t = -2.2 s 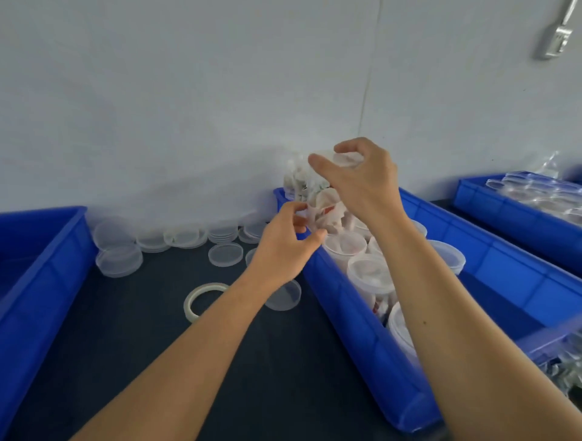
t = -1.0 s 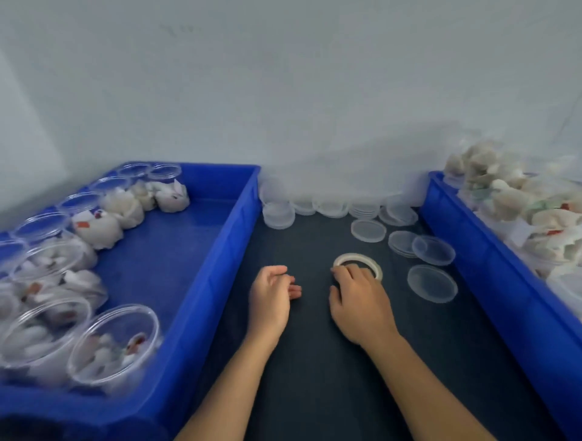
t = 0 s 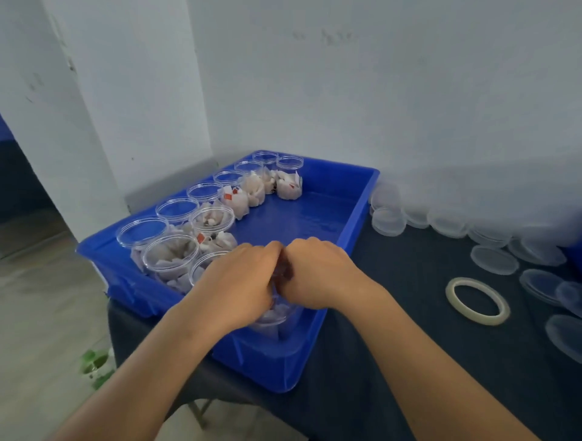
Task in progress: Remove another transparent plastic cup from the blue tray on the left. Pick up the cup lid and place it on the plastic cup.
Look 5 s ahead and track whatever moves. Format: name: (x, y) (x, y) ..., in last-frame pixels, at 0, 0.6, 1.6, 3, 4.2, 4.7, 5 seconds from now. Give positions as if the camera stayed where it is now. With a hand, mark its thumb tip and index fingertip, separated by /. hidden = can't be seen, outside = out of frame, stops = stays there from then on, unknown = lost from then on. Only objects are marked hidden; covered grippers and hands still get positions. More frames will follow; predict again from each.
clear plastic cup of tea bags: (275, 309) (374, 208) (456, 272) (461, 275) stops
round translucent cup lid: (494, 260) hidden (497, 257) (453, 249) (453, 252) (452, 254) (458, 250)
left hand: (269, 284)/(274, 262) (403, 216)/(362, 152) (476, 300)/(433, 242) (469, 272)/(435, 234) (466, 268)/(445, 239) (466, 266)/(448, 240) (474, 267)/(448, 241)
right hand: (273, 275)/(289, 276) (376, 182)/(370, 188) (502, 272)/(493, 263) (488, 229)/(466, 233) (448, 254)/(440, 235) (451, 255)/(437, 239) (449, 259)/(440, 235)

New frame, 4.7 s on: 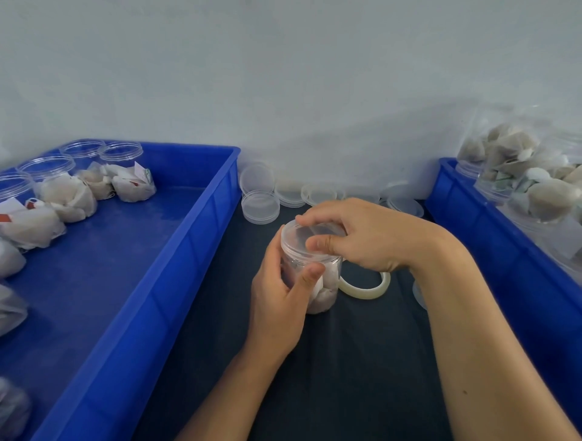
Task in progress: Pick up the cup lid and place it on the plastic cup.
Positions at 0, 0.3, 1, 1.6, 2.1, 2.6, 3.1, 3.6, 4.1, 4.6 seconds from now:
clear plastic cup of tea bags: (312, 271) (313, 269) (316, 271) (314, 278) (309, 280) (319, 301) (316, 284) (315, 281) (316, 297) (319, 299)
round translucent cup lid: (311, 238) (311, 233) (316, 236) (317, 237) (309, 236) (328, 246) (324, 242) (323, 241) (328, 249) (334, 252)
left hand: (318, 255)/(300, 223) (325, 254)/(300, 225) (327, 262)/(301, 227) (320, 252)/(302, 227) (313, 257)/(300, 230) (309, 243)/(334, 252) (328, 263)/(312, 234) (330, 253)/(319, 226) (314, 249)/(327, 249) (322, 257)/(331, 256)
right hand: (305, 243)/(291, 224) (291, 254)/(292, 219) (310, 262)/(285, 215) (309, 268)/(287, 224) (312, 240)/(294, 227) (343, 242)/(315, 231) (310, 229)/(310, 227) (323, 255)/(299, 222) (341, 265)/(304, 234) (333, 269)/(304, 234)

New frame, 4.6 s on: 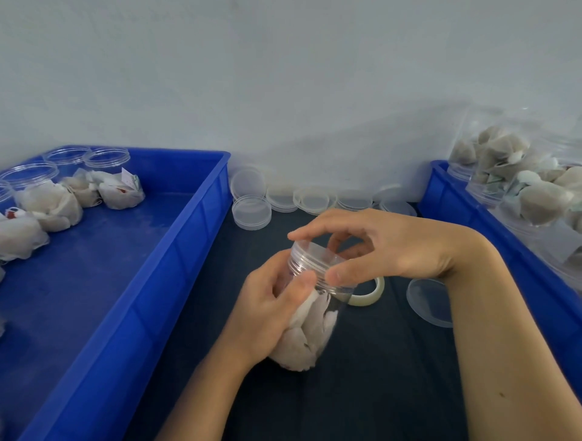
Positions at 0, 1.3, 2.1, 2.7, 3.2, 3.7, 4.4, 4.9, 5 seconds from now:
clear plastic cup of tea bags: (309, 309) (312, 303) (316, 308) (306, 295) (311, 299) (309, 294) (303, 282) (298, 281) (296, 281)
round translucent cup lid: (324, 261) (321, 259) (330, 267) (315, 256) (319, 260) (313, 252) (301, 248) (293, 245) (292, 243)
left hand: (312, 266)/(322, 263) (323, 265)/(318, 246) (331, 286)/(325, 257) (337, 289)/(311, 243) (337, 293)/(321, 248) (335, 285)/(313, 243) (332, 289)/(304, 238) (325, 281)/(298, 239) (325, 279)/(298, 236)
right hand: (322, 279)/(292, 242) (310, 276)/(290, 234) (316, 277)/(298, 242) (303, 276)/(286, 239) (298, 279)/(293, 240) (292, 264)/(293, 232) (280, 271)/(282, 229) (264, 257)/(284, 220) (260, 247)/(282, 216)

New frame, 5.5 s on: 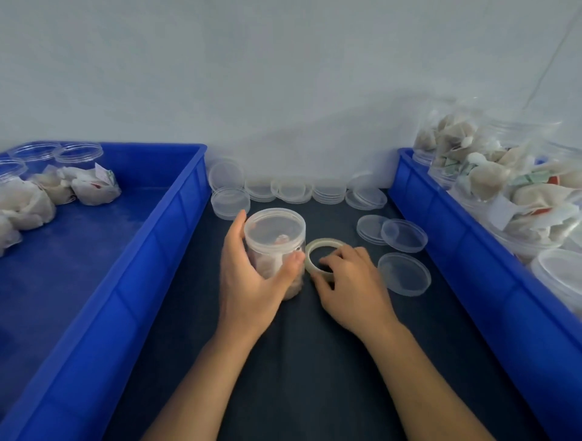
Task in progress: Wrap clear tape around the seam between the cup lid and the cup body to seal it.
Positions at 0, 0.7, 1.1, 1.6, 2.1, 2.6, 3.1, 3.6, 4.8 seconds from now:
roll of clear tape: (329, 258) (303, 219) (321, 214) (315, 216) (314, 214) (319, 215) (317, 217) (327, 216) (335, 234)
left hand: (299, 253)/(246, 212) (285, 234)/(271, 204) (292, 247)/(288, 227) (281, 234)/(278, 232) (274, 241)/(271, 245) (283, 242)/(280, 218) (277, 234)/(275, 232) (285, 244)/(282, 248) (297, 271)/(255, 221)
right hand: (315, 273)/(322, 267) (307, 247)/(307, 249) (315, 243)/(317, 243) (312, 242)/(314, 244) (311, 240)/(315, 242) (311, 239)/(315, 240) (308, 243)/(313, 246) (315, 236)/(320, 240) (322, 244)/(319, 251)

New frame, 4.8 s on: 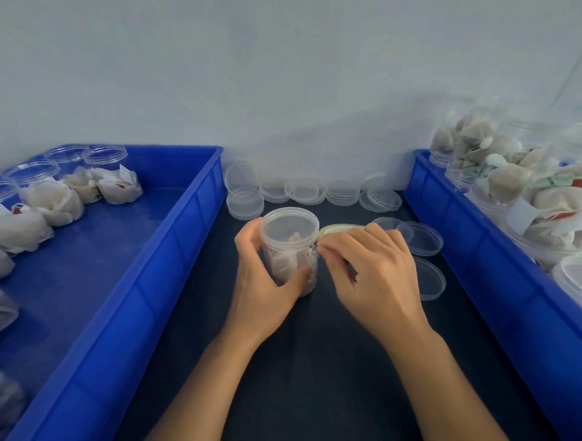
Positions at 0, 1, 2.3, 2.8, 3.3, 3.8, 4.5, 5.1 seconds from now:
clear plastic cup of tea bags: (291, 255) (299, 265) (299, 280) (300, 280) (294, 283) (297, 290) (295, 276) (294, 270)
round translucent cup lid: (290, 225) (302, 230) (301, 237) (302, 236) (296, 239) (304, 244) (301, 238) (301, 234)
roll of clear tape: (346, 235) (350, 251) hidden hidden (330, 253) hidden hidden (347, 255)
left hand: (308, 270)/(267, 221) (325, 256)/(277, 205) (301, 241)/(285, 223) (314, 247)/(286, 217) (294, 239)/(292, 239) (295, 241)/(300, 258) (293, 240)/(278, 224) (320, 267)/(276, 218)
right hand: (332, 244)/(330, 251) (326, 245)/(336, 248) (339, 244)/(330, 228) (339, 250)/(328, 230) (339, 244)/(328, 239) (339, 245)/(321, 229) (327, 244)/(315, 233) (332, 246)/(320, 229)

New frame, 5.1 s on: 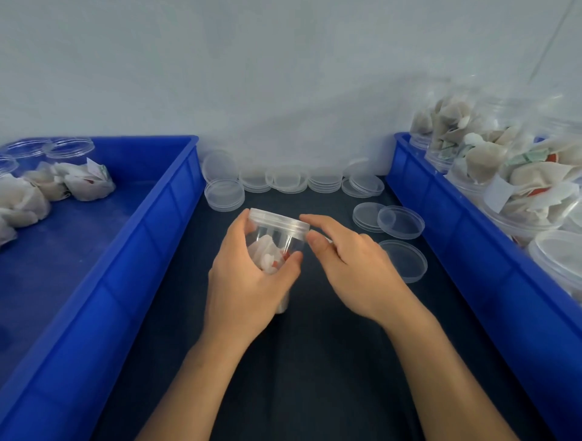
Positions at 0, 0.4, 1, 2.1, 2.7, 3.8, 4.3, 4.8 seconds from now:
clear plastic cup of tea bags: (274, 260) (278, 266) (283, 272) (274, 266) (281, 270) (269, 274) stops
round translucent cup lid: (278, 222) (286, 225) (291, 229) (281, 225) (288, 226) (273, 228) (280, 231) (273, 234)
roll of clear tape: (327, 242) hidden hidden hidden hidden hidden hidden (322, 258)
left hand: (299, 255)/(253, 207) (300, 260)/(268, 214) (294, 260)/(280, 226) (296, 262)/(255, 205) (301, 262)/(260, 206) (255, 225)/(255, 218) (256, 228)/(266, 233) (280, 233)/(265, 234)
right hand: (312, 233)/(299, 216) (314, 232)/(300, 225) (323, 235)/(307, 238) (313, 235)/(299, 226) (312, 235)/(293, 229) (307, 237)/(296, 225) (305, 239)/(292, 225) (298, 240)/(287, 227)

